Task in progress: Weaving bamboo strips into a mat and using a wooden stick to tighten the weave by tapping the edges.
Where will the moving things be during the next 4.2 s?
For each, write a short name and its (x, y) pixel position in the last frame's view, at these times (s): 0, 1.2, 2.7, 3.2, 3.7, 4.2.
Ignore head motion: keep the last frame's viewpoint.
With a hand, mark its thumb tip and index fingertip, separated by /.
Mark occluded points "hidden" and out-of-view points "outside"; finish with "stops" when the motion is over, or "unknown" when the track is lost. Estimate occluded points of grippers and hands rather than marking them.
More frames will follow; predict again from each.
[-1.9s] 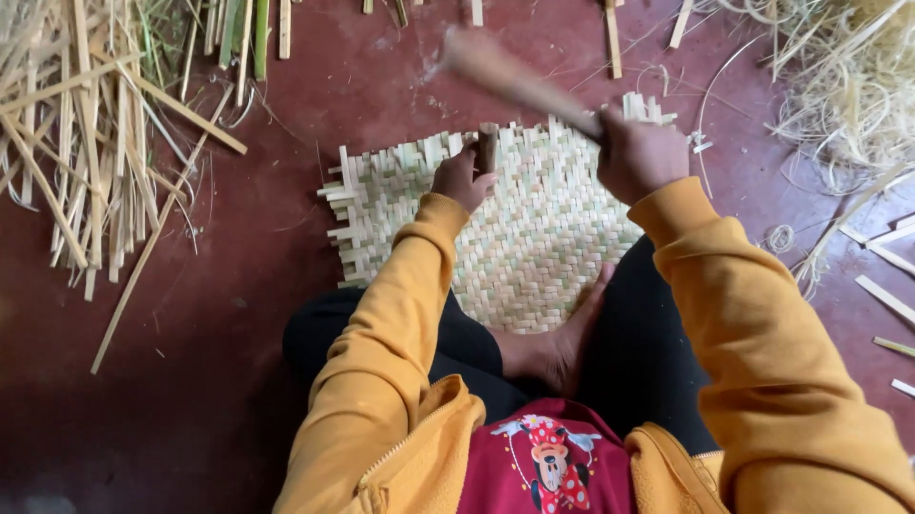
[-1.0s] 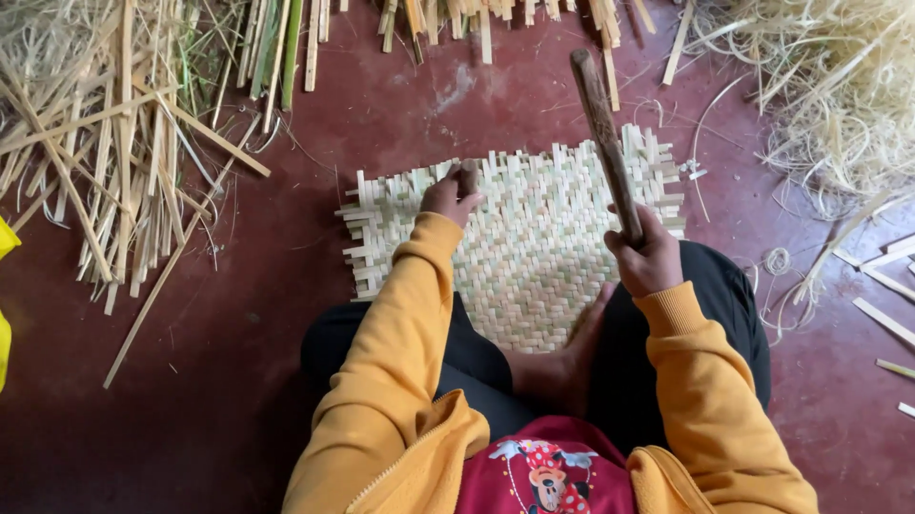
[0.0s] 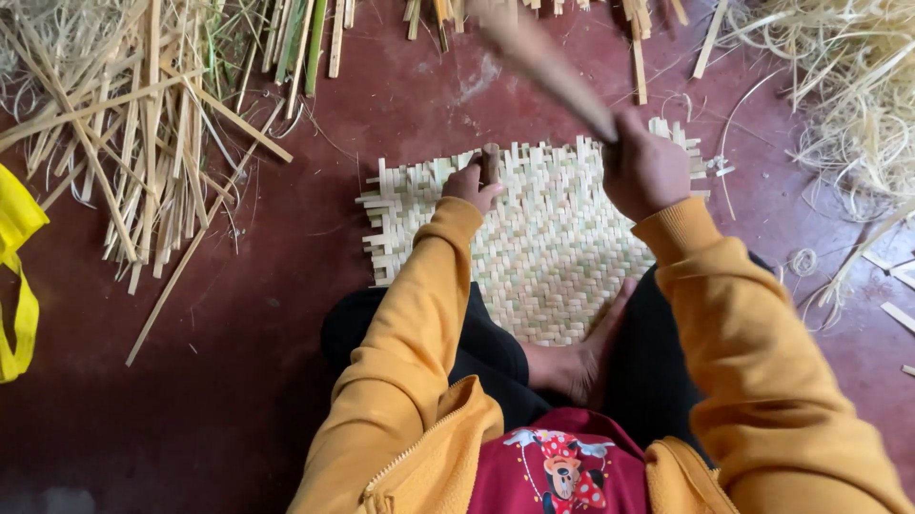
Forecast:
long flat wooden mallet: (552, 74) (625, 49) (453, 169) (453, 165) (576, 59) (427, 176)
short wooden peg: (489, 164) (455, 174) (424, 186) (412, 183) (396, 185) (395, 189)
left hand: (498, 187)/(480, 166) (465, 198)/(453, 181) (436, 199)/(423, 182) (423, 208)/(414, 185) (406, 209)/(400, 185) (402, 203)/(398, 179)
right hand: (607, 150)/(616, 140) (591, 134)/(593, 110) (531, 200)/(532, 190) (525, 215)/(528, 207) (542, 133)/(546, 120) (496, 197)/(507, 203)

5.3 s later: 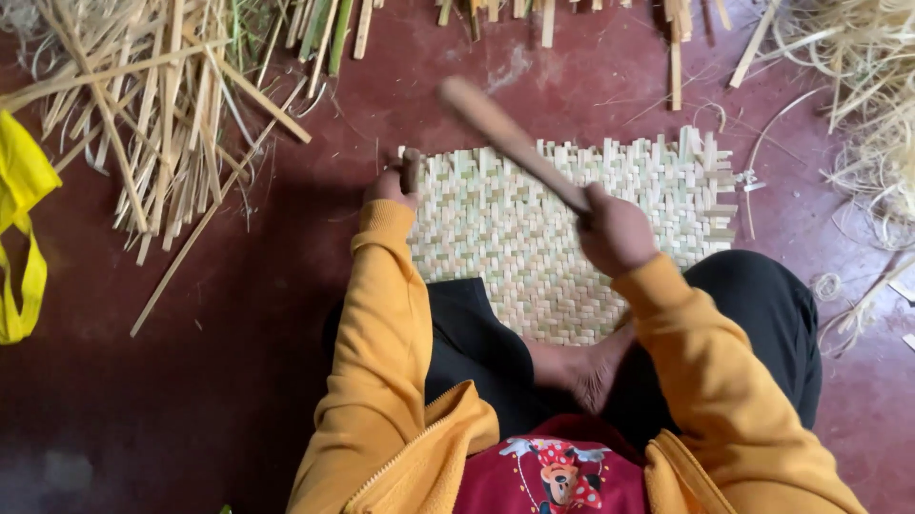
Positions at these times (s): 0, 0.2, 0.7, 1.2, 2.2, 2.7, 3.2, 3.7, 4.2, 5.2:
long flat wooden mallet: (518, 147) (726, 123) (754, 114) (636, 184) (708, 194) (593, 208) (594, 216) (576, 233) (585, 234) (537, 222)
short wooden peg: (410, 170) (456, 156) (538, 164) (538, 168) (471, 184) (444, 183) (450, 178) (458, 181) (458, 181) (431, 170)
left hand: (421, 186)/(409, 175) (479, 166)/(458, 163) (552, 179)/(535, 167) (554, 181)/(534, 172) (454, 172)/(455, 182) (436, 173)/(423, 183) (443, 163)/(428, 174) (453, 168)/(432, 169) (454, 169)/(431, 168) (425, 160)/(407, 161)
right hand: (586, 215)/(591, 205) (699, 227)/(714, 223) (700, 223)/(711, 223) (640, 255)/(647, 255) (641, 250)/(638, 261) (574, 287)/(582, 272) (573, 279)/(574, 292) (584, 284)/(564, 295) (579, 288)/(561, 301) (554, 288)/(548, 305)

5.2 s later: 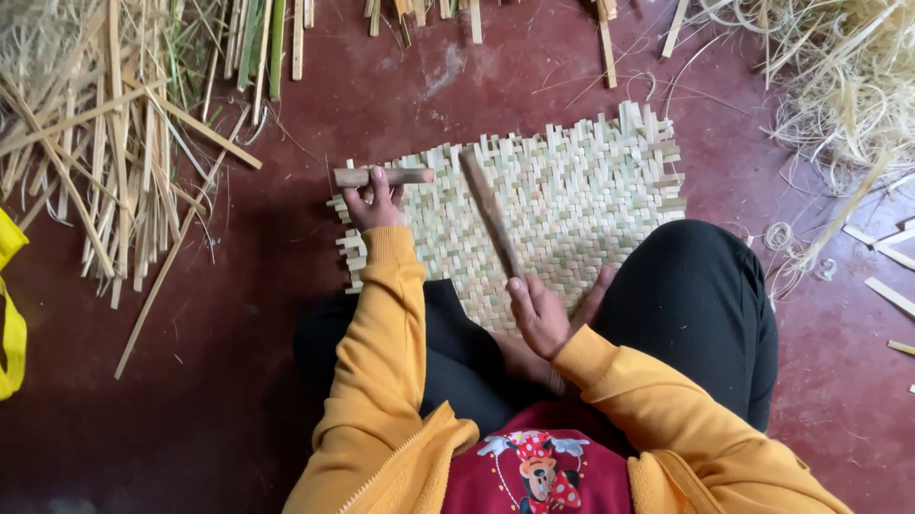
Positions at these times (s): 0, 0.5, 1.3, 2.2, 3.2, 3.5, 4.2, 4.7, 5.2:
long flat wooden mallet: (492, 218) (564, 188) (551, 147) (484, 170) (459, 175) (535, 98) (557, 104) (440, 174) (454, 160)
short wooden peg: (383, 177) (433, 187) (459, 170) (453, 176) (427, 179) (434, 174) (405, 178) stops
left hand: (374, 167)/(358, 170) (442, 180)/(425, 176) (474, 182)/(455, 166) (476, 184)/(459, 177) (445, 184)/(433, 172) (444, 183)/(429, 169) (418, 186)/(403, 172) stops
right hand: (515, 283)/(512, 300) (559, 250)/(551, 265) (558, 235)/(589, 188) (540, 237)/(513, 184) (517, 238)/(489, 185) (529, 206)/(542, 146) (536, 200)/(588, 147) (498, 235)/(476, 183) (509, 236)/(491, 180)

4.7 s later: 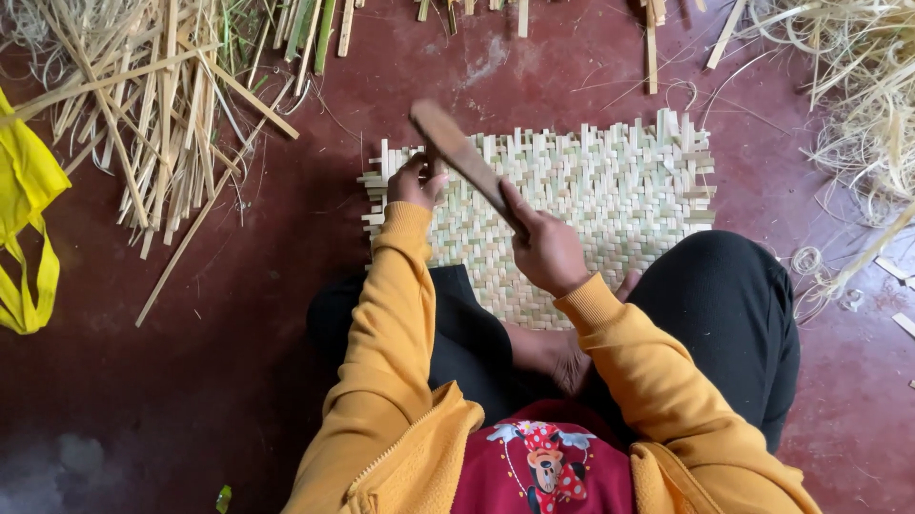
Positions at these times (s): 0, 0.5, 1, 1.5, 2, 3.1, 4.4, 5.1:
long flat wooden mallet: (470, 166) (485, 154) (486, 253) (486, 255) (504, 182) (440, 131) (408, 163) (532, 182)
short wooden peg: (435, 168) (432, 164) (336, 200) (363, 180) (397, 182) (414, 175) (395, 176) (381, 174)
left hand: (446, 175)/(435, 161) (441, 176)/(430, 162) (332, 190)/(310, 193) (356, 170)/(344, 179) (409, 186)/(395, 178) (423, 190)/(411, 171) (404, 184)/(393, 172) (395, 174)/(378, 172)
right hand: (522, 232)/(506, 178) (533, 235)/(520, 176) (511, 309)/(523, 291) (509, 309)/(531, 306) (516, 252)/(530, 248) (503, 199)/(498, 153) (477, 204)/(445, 160) (552, 255)/(565, 251)

